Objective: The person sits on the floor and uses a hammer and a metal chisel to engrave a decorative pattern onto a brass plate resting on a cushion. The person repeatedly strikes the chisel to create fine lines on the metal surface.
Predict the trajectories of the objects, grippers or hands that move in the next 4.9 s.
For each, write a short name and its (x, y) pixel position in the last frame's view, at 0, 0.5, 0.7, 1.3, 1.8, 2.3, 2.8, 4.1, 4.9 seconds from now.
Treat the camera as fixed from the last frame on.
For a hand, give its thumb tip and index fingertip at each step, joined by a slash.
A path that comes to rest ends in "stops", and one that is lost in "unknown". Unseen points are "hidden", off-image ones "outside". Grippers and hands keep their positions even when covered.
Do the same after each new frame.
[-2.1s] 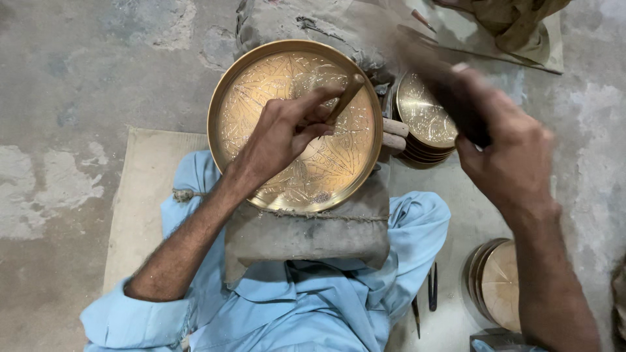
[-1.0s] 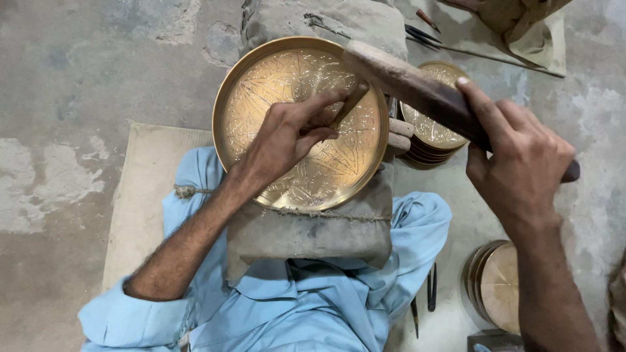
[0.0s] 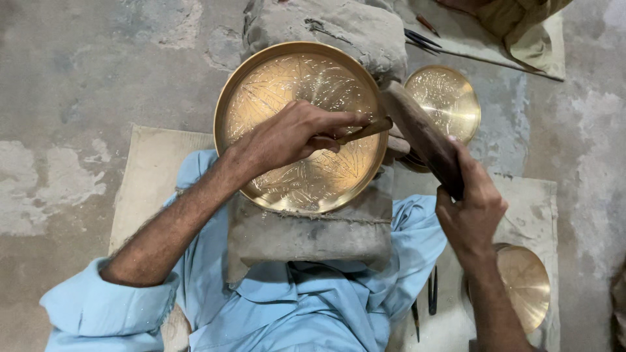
metal engraving chisel: (360, 133) (357, 136) (338, 115) (339, 116) (349, 123) (358, 137) (358, 146) (354, 138) (323, 80)
wooden mallet stick: (428, 142) (434, 166) (438, 136) (434, 116) (425, 130) (418, 146) (413, 160) (416, 150) (428, 149)
left hand: (338, 142)/(367, 120) (336, 139)/(364, 129) (329, 136)/(342, 103) (327, 139)/(335, 100) (328, 145)/(350, 111) (335, 146)/(360, 125) (330, 144)/(360, 133) (329, 153)/(357, 128) (314, 114)/(318, 61)
right hand: (447, 185)/(461, 149) (426, 195)/(449, 168) (427, 187)/(458, 147) (464, 142)/(464, 89) (452, 166)/(462, 125) (435, 186)/(446, 155) (423, 190)/(437, 175) (425, 192)/(435, 169) (391, 188)/(405, 174)

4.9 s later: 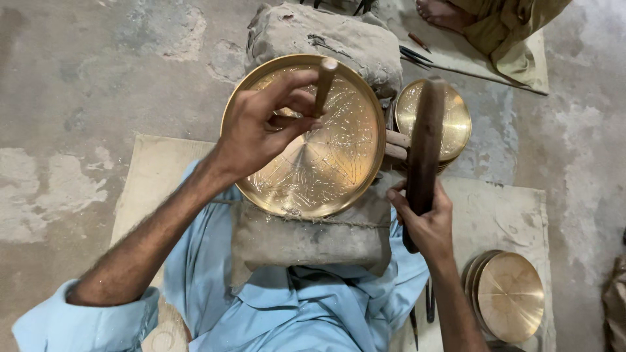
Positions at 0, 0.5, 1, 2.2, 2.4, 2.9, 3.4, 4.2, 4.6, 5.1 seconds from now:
metal engraving chisel: (322, 91) (306, 102) (340, 116) (349, 122) (353, 127) (358, 143) (338, 123) (344, 127) (354, 134) (358, 145)
wooden mallet stick: (424, 156) (409, 89) (424, 79) (427, 122) (421, 134) (418, 163) (432, 137) (419, 129) (474, 123) (472, 163)
left hand: (314, 122)/(317, 73) (305, 134)/(305, 83) (330, 139)/(340, 101) (332, 144)/(348, 109) (336, 147)/(354, 116) (337, 150)/(362, 135) (328, 143)/(341, 111) (331, 145)/(346, 114) (331, 148)/(357, 126) (332, 154)/(359, 137)
right hand: (389, 194)/(402, 181) (376, 145)/(396, 112) (398, 138)/(428, 102) (452, 162)/(454, 112) (453, 177)/(459, 127) (427, 206)/(447, 169) (431, 187)/(459, 145) (448, 157)/(454, 116) (440, 181)/(463, 135) (426, 198)/(444, 175)

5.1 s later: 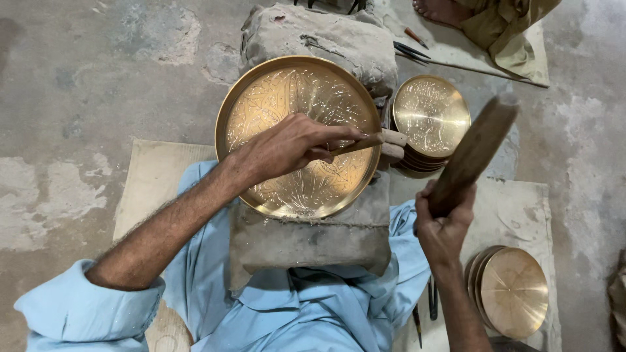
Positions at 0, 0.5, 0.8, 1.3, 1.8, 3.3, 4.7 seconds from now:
metal engraving chisel: (356, 146) (355, 148) (353, 149) (350, 145) (348, 148) (319, 101) (331, 112)
wooden mallet stick: (469, 159) (464, 158) (421, 170) (432, 175) (433, 181) (379, 44) (424, 75)
left hand: (330, 155)/(356, 137) (327, 151)/(357, 138) (327, 157)/(354, 138) (327, 160)/(350, 135) (325, 162)/(351, 140) (322, 133)/(316, 87) (327, 137)/(331, 97)
right hand: (425, 196)/(443, 172) (418, 191)/(434, 168) (419, 189)/(440, 162) (422, 189)/(439, 165) (418, 195)/(437, 172) (361, 92)/(381, 59) (459, 123)/(465, 65)

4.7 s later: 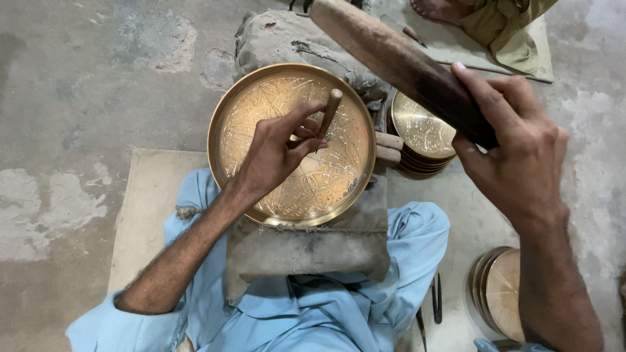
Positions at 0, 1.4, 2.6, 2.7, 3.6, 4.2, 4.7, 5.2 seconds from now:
metal engraving chisel: (328, 117) (343, 126) (308, 128) (308, 123) (330, 127) (344, 134) (350, 142) (345, 140)
wooden mallet stick: (421, 78) (480, 99) (431, 106) (400, 69) (418, 125) (436, 139) (428, 153) (421, 144)
left hand: (325, 142)/(327, 102) (325, 149)/(343, 112) (316, 145)/(302, 109) (315, 145)/(302, 109) (320, 149)/(329, 114) (325, 156)/(344, 123) (328, 160)/(355, 130) (326, 159)/(344, 128)
right hand: (459, 126)/(462, 67) (454, 164)/(470, 117) (456, 127)/(432, 76) (447, 114)/(429, 52) (448, 161)/(436, 108) (444, 184)/(453, 141) (435, 191)/(448, 165) (437, 181)/(449, 154)

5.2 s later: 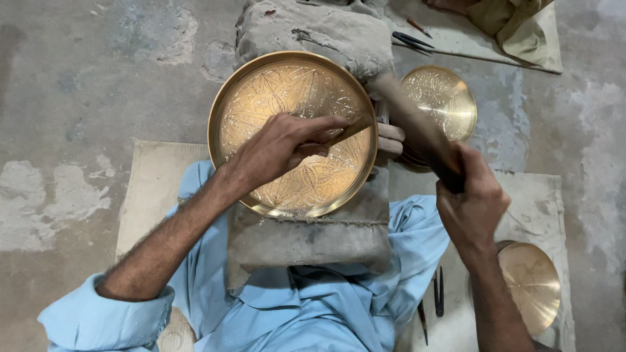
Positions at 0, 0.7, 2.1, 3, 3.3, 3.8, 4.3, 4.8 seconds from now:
metal engraving chisel: (347, 132) (340, 134) (352, 162) (285, 88) (266, 102) (304, 105) stops
wooden mallet stick: (424, 137) (409, 145) (420, 183) (401, 144) (381, 119) (351, 37) (416, 60) (373, 58)
left hand: (328, 151)/(347, 119) (324, 156)/(341, 119) (322, 157)/(353, 150) (289, 119)/(283, 71) (275, 132)/(261, 86) (311, 137)/(301, 90) (318, 124)/(303, 92) (320, 126)/(303, 95)
right hand: (441, 175)/(452, 147) (435, 184)/(445, 148) (408, 201)/(422, 192) (382, 187)/(395, 175) (370, 173)/(385, 142) (349, 71)/(366, 50) (405, 115)/(429, 53) (423, 99)/(410, 38)

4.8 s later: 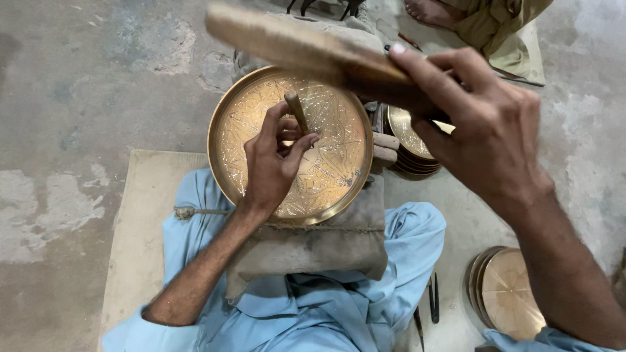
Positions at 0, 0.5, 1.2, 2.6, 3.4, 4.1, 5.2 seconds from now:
metal engraving chisel: (300, 118) (306, 117) (317, 118) (332, 123) (327, 124) (332, 129) (356, 162)
wooden mallet stick: (367, 73) (409, 75) (426, 95) (450, 85) (451, 86) (437, 110) (413, 184)
left hand: (314, 136)/(298, 106) (317, 137)/(301, 105) (320, 137)/(316, 101) (322, 145)/(332, 110) (320, 148)/(324, 109) (321, 153)/(333, 116) (328, 158)/(357, 147)
right hand: (415, 112)/(402, 55) (433, 95)/(402, 45) (443, 115)/(423, 65) (454, 136)/(459, 83) (446, 143)/(449, 92) (448, 153)/(457, 109) (420, 214)/(439, 193)

